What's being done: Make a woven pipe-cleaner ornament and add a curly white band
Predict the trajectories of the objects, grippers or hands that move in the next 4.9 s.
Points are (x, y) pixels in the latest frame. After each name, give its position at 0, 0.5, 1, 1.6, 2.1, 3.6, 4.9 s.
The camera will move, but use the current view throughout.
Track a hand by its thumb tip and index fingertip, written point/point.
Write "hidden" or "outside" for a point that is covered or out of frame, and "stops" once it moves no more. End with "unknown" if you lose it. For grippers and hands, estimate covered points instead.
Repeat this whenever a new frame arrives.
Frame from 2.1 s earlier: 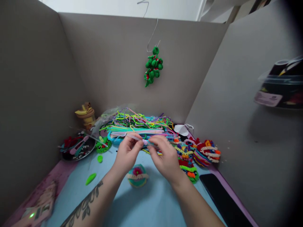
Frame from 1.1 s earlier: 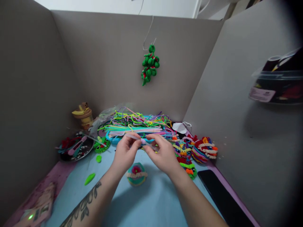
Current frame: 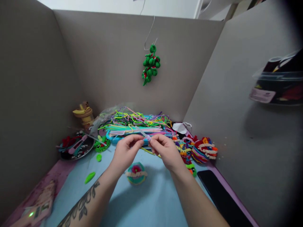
lavender pipe cleaner coil: (148, 138) (146, 140) (144, 143) (148, 138) (146, 139) (145, 141) (142, 143)
right hand: (150, 139)/(151, 145) (151, 142)/(149, 145) (147, 142)/(146, 142) (152, 139)/(151, 145) (150, 141)/(150, 143) (148, 143)/(149, 145) (144, 144)/(143, 151)

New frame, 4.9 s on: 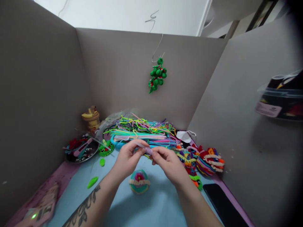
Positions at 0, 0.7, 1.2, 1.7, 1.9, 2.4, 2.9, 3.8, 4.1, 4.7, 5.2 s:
lavender pipe cleaner coil: (148, 150) (152, 146) (150, 150) (149, 151) (150, 149) (150, 147) (149, 149) (152, 144) (151, 146) (149, 149) (153, 144)
right hand: (151, 151)/(149, 158) (158, 149)/(156, 150) (155, 153)/(153, 154) (151, 150)/(150, 157) (152, 150)/(153, 157) (154, 149)/(155, 152) (152, 152)/(152, 148) (157, 147)/(157, 153) (156, 149)/(156, 151) (152, 153)/(152, 147) (157, 147)/(156, 154)

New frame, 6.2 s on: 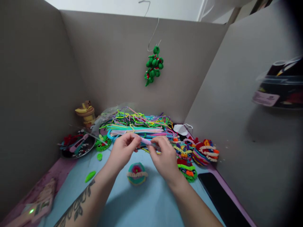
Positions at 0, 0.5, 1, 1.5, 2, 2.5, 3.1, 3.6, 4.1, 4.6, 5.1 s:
left hand: (142, 137)/(141, 143) (138, 137)/(140, 139) (140, 138)/(141, 140) (141, 137)/(143, 137) (143, 137)/(143, 144) (140, 138)/(139, 146) (141, 136)/(143, 143) (141, 136)/(140, 147) (141, 138)/(141, 143) (141, 138)/(140, 140) (141, 139)/(140, 136)
right hand: (151, 145)/(150, 144) (151, 144)/(149, 145) (149, 145)/(154, 150) (149, 144)/(148, 148) (152, 143)/(151, 146) (152, 145)/(149, 148) (151, 144)/(149, 148) (151, 144)/(149, 147) (153, 144)/(150, 146) (149, 146)/(149, 141) (151, 143)/(149, 147)

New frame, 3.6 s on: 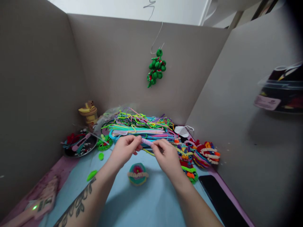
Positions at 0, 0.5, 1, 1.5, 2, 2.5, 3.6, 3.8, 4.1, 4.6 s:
lavender pipe cleaner coil: (147, 142) (147, 142) (147, 143) (146, 140) (144, 144) (138, 135) (83, 125) (76, 125) (74, 124) (80, 121)
thin metal rod: hidden hidden hidden (153, 144) (150, 147) (148, 142) (136, 154) hidden hidden hidden
left hand: (143, 137)/(142, 147) (143, 138)/(143, 144) (143, 139)/(142, 141) (143, 139)/(143, 136) (141, 138)/(140, 142) (135, 131)/(134, 129) (88, 125)/(88, 122) (84, 126)/(82, 122) (84, 125)/(78, 118) (95, 125)/(90, 114)
right hand: (153, 144)/(151, 148) (155, 145)/(152, 147) (151, 147)/(151, 142) (153, 144)/(151, 147) (150, 147)/(147, 149) (151, 146)/(150, 147) (140, 149)/(142, 153) (133, 139)/(131, 140) (117, 136)/(117, 133) (124, 132)/(123, 134)

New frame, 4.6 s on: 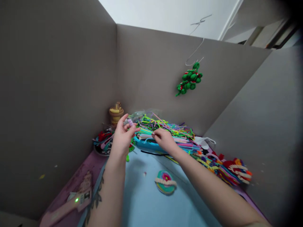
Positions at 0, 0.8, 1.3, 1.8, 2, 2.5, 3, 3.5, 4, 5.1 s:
lavender pipe cleaner coil: (129, 122) (148, 140) (130, 129) (132, 132) (139, 143) (156, 171) stops
long lavender pipe cleaner: hidden hidden (147, 135) (89, 132) (156, 125) (198, 141) (186, 147) (183, 145) (179, 147) (179, 154)
left hand: (136, 126)/(128, 116) (151, 140)/(153, 140) (134, 128)/(134, 129) (132, 125)/(133, 128) (140, 130)/(138, 128) (156, 156)/(159, 155) (183, 149)/(186, 144) (181, 146)/(183, 146) (176, 147)/(177, 147) (177, 157)/(177, 158)
right hand: (153, 136)/(152, 138) (150, 141)/(154, 139) (145, 133)/(143, 136) (92, 154)/(77, 162) (169, 139)/(168, 136) (220, 141)/(229, 136) (196, 144)/(200, 138) (194, 150)/(203, 135) (189, 148)/(184, 149) (183, 149)/(180, 153)

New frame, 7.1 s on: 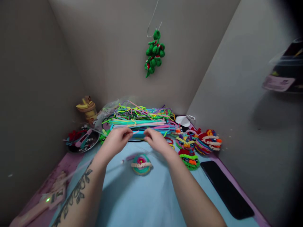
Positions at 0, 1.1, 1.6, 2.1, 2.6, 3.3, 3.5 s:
long lavender pipe cleaner: (133, 133) (134, 127) (136, 127) (134, 128) (131, 129) stops
left hand: (133, 134)/(134, 137) (140, 133)/(141, 134) (140, 132)/(141, 132) (141, 133)/(141, 136) (141, 132)/(143, 133) (138, 132)/(141, 137) (139, 134)/(142, 136)
right hand: (144, 139)/(142, 136) (144, 134)/(143, 129) (146, 131)/(146, 134) (146, 133)/(142, 130) (148, 133)/(139, 130) (143, 133)/(143, 135) (143, 135)/(139, 133)

